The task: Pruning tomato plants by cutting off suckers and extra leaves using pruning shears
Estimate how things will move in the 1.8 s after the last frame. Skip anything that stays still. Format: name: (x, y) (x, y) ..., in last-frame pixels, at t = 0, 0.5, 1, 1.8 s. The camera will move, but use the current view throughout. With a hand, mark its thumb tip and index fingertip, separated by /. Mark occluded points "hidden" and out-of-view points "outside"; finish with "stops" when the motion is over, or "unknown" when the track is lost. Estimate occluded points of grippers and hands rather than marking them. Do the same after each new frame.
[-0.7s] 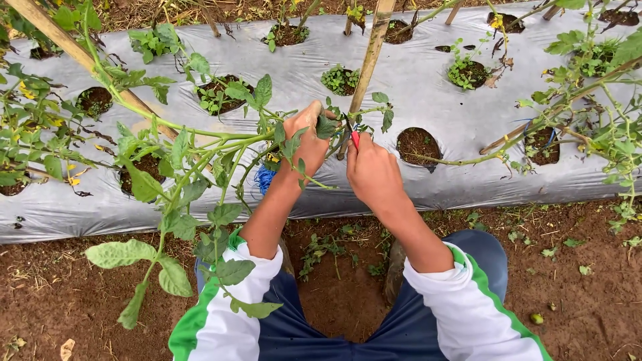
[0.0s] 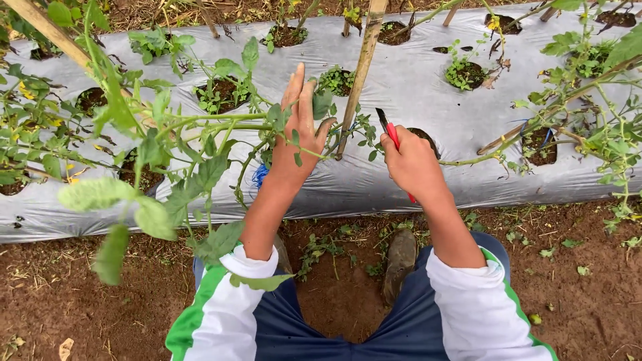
red-handled cutter: (392, 135) (409, 142) (393, 128) (410, 136)
leafy tomato plant: (211, 128) (312, 72) stops
left hand: (334, 119)/(315, 83) (323, 184)/(314, 161) (325, 183)/(321, 164) (285, 179)/(277, 180)
right hand: (386, 136)/(397, 155) (399, 151)/(407, 159) (383, 138)/(382, 137) (395, 157)/(401, 145)

